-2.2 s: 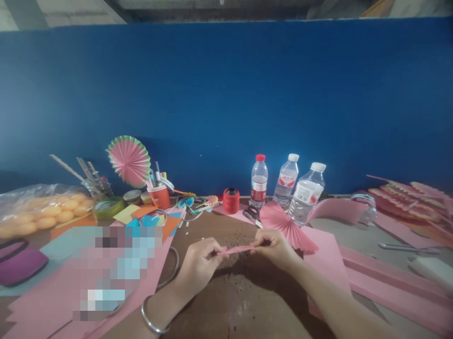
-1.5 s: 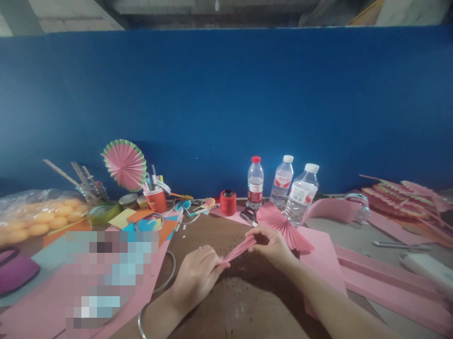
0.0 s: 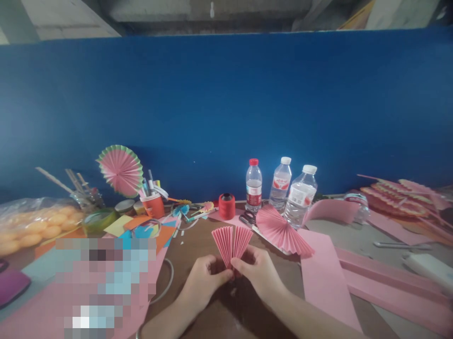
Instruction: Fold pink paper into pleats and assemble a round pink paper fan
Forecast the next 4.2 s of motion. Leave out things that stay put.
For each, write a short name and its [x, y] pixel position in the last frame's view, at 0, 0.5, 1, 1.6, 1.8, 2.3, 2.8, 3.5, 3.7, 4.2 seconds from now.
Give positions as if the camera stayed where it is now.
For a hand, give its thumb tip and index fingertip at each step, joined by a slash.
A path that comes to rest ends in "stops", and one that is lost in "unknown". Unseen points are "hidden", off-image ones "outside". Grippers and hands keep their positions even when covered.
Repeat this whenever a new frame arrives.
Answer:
pleated pink paper strip: [231, 246] [225, 249] [219, 257] [218, 274] [218, 273] [219, 270] [220, 269] [216, 270] [216, 270] [213, 275]
red thread spool: [226, 207] [226, 207] [226, 207] [226, 207] [226, 207] [226, 207] [226, 207] [214, 213] [214, 208] [217, 220]
left hand: [234, 273]/[234, 270] [219, 250]/[217, 246] [222, 253]/[218, 254] [223, 272]/[226, 269] [224, 273]/[227, 269] [224, 275]/[229, 269] [225, 274]/[230, 269] [225, 275]/[231, 269] [227, 274]/[231, 269] [218, 260]/[214, 242]
right hand: [235, 260]/[231, 260] [241, 255]/[244, 248] [233, 265]/[236, 256] [235, 220]/[237, 226] [228, 216]/[235, 219] [226, 215]/[233, 221] [229, 220]/[231, 226] [208, 189]/[211, 197] [209, 189]/[212, 197] [226, 192]/[221, 199]

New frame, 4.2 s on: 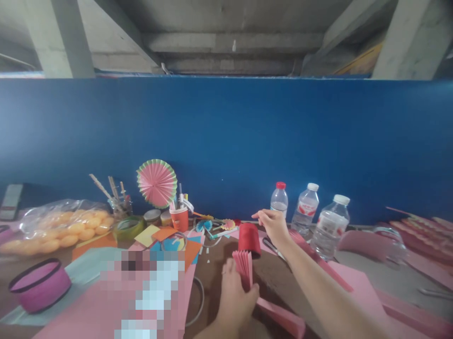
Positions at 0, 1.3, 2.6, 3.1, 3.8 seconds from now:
pleated pink paper strip: [258, 299] [276, 299] stops
red thread spool: [249, 239] [244, 260] [240, 257] [242, 255] [236, 249]
left hand: [251, 283]/[245, 263] [256, 271]/[231, 243] [252, 274]/[233, 242] [252, 271]/[231, 242] [245, 261]/[227, 238]
right hand: [260, 212]/[253, 218] [265, 240]/[271, 256] [254, 263]/[258, 272] [329, 204]/[333, 214] [287, 268]/[295, 278]

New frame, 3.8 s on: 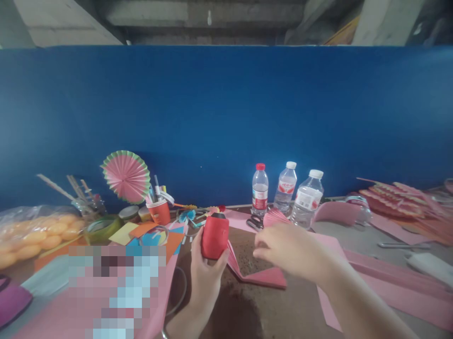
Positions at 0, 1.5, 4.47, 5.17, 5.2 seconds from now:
red thread spool: [215, 236] [196, 234] [226, 231] stops
left hand: [224, 247]/[204, 227] [208, 237]/[193, 228] [170, 257]/[175, 264] [175, 260]/[178, 265] [175, 260]/[178, 265]
right hand: [261, 248]/[269, 256] [323, 211]/[359, 210] [263, 234]/[266, 228] [260, 237]/[263, 232] [260, 236]/[262, 232]

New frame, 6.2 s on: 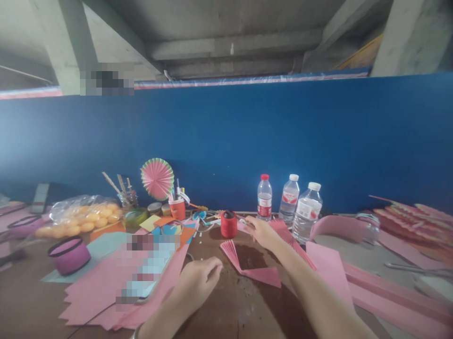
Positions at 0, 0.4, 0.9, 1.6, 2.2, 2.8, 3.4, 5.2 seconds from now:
slim craft knife: hidden hidden hidden hidden hidden hidden [250, 234] [239, 273]
left hand: [216, 266]/[219, 277] [224, 276]/[228, 285] [225, 257]/[225, 268] [234, 203]/[237, 211] [244, 210]/[243, 213] [245, 213]/[245, 210] [246, 215]/[246, 211] unknown
right hand: [246, 225]/[244, 225] [242, 236]/[243, 242] [249, 236]/[251, 239] [251, 236]/[252, 240] [250, 233]/[250, 239] [268, 231]/[271, 235] [250, 235]/[253, 243] [251, 266]/[253, 267]

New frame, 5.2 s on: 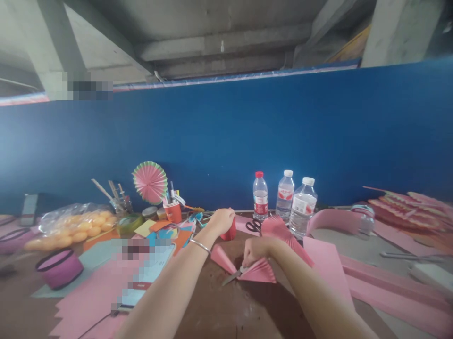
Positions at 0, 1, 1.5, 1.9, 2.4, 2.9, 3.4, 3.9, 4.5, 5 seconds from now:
pleated pink paper strip: [242, 273] [242, 273] [242, 273] [242, 273] [242, 273] [242, 273] [235, 270] [235, 230] [238, 230] [225, 221]
slim craft knife: [235, 275] hidden hidden [286, 235] stops
length of red thread: hidden [207, 200] [230, 211] [243, 192] [225, 217] [221, 230] [221, 234] [231, 215] [236, 214] [235, 213]
right hand: [248, 266]/[251, 267] [262, 221]/[263, 222] [238, 202]/[241, 219] [313, 176]/[314, 189] [222, 216]/[218, 220] [229, 235]/[231, 237] [234, 254]/[233, 254] [238, 214]/[243, 218] stops

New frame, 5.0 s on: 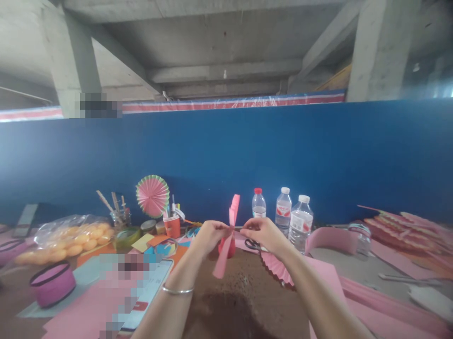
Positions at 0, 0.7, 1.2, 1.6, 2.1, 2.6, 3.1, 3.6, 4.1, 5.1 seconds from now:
pleated pink paper strip: [229, 234] [224, 226] [231, 231] [231, 230] [238, 231] [237, 234] [235, 234] [234, 234] [234, 234] [243, 233]
left hand: [235, 231]/[233, 238] [229, 223]/[228, 224] [233, 226]/[234, 230] [233, 225]/[230, 234] [233, 229]/[235, 232] [230, 228]/[232, 232] [230, 231]/[232, 235] [236, 229]/[234, 237] [236, 227]/[233, 238] [212, 229]/[219, 232]
right hand: [241, 231]/[244, 233] [248, 222]/[249, 229] [234, 225]/[235, 222] [235, 229]/[235, 230] [240, 228]/[240, 234] [239, 231]/[239, 236] [237, 232]/[240, 239] [237, 231]/[238, 239] [235, 231]/[238, 235] [240, 230]/[250, 237]

